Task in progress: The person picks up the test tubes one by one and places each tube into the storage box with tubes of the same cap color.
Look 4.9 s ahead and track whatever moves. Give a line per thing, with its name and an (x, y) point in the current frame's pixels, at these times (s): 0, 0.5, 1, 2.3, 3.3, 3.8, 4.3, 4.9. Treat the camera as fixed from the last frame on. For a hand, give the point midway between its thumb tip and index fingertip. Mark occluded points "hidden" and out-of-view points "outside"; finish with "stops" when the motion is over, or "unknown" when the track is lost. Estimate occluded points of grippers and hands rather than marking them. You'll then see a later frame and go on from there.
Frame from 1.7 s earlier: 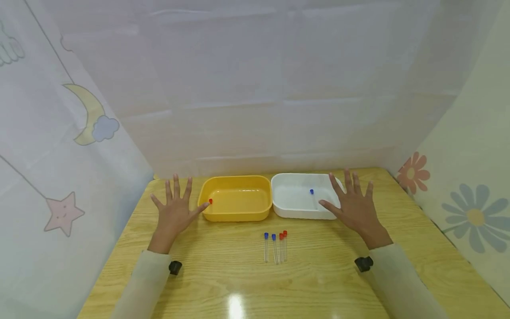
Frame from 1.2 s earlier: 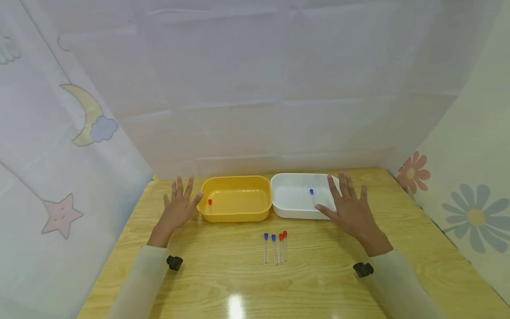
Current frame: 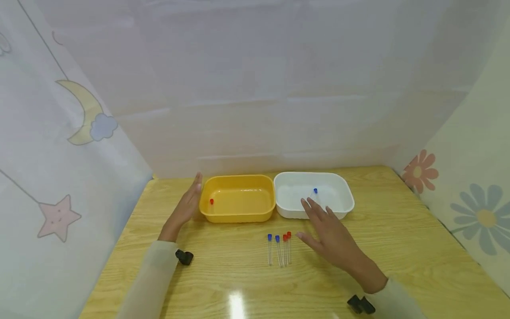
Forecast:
left hand: (204, 180) (209, 183) (211, 185) (214, 187) unknown
right hand: (305, 219) (299, 231) (296, 241) (293, 247) stops

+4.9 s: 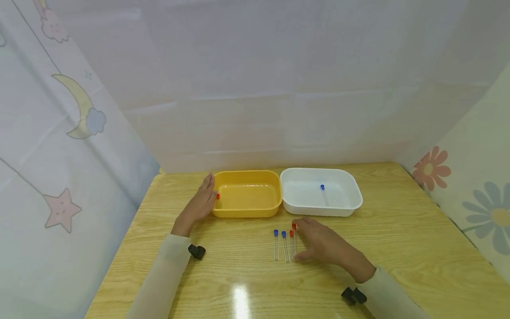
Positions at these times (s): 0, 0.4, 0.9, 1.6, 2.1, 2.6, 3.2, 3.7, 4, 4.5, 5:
red-capped clear test tube: (295, 241) (290, 237) (286, 234) (277, 227) (271, 222) (267, 216) (265, 208) (262, 202) (260, 199) (257, 196) (253, 194)
right hand: (299, 241) (295, 236) (290, 234) (281, 226) (275, 222) (272, 216) (269, 209) (266, 202) (264, 200) (261, 196) (256, 194)

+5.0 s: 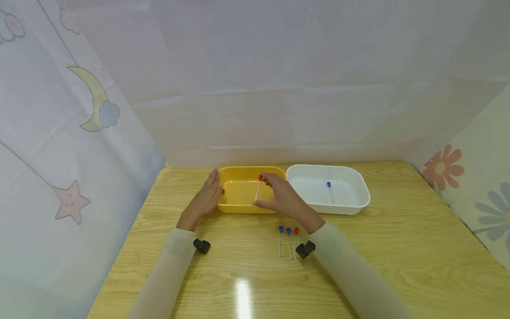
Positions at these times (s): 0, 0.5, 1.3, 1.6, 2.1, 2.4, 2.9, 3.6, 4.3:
red-capped clear test tube: (258, 190) (255, 188) (252, 186) (250, 186) (248, 185) (247, 186) (246, 188) (245, 190) (245, 192)
right hand: (262, 190) (258, 188) (255, 186) (254, 186) (251, 185) (250, 187) (250, 188) (248, 193) (247, 195)

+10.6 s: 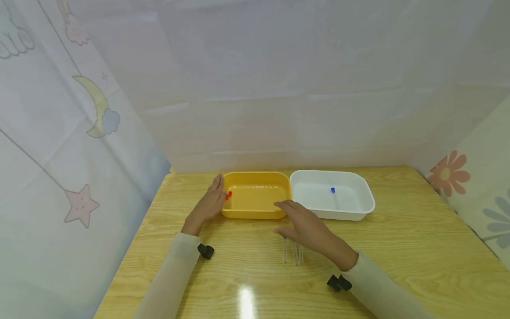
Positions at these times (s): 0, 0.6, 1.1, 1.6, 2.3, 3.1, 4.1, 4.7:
right hand: (280, 218) (287, 225) (294, 230) (298, 235) (302, 243) (306, 249) stops

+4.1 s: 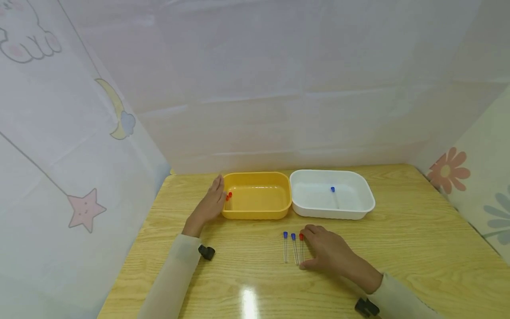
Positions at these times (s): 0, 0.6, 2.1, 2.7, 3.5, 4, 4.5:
red-capped clear test tube: (302, 249) (304, 247) (294, 239) (287, 230) (279, 223) (275, 217) (271, 211)
right hand: (307, 251) (307, 247) (299, 238) (290, 228) (284, 223) (279, 218) (275, 212)

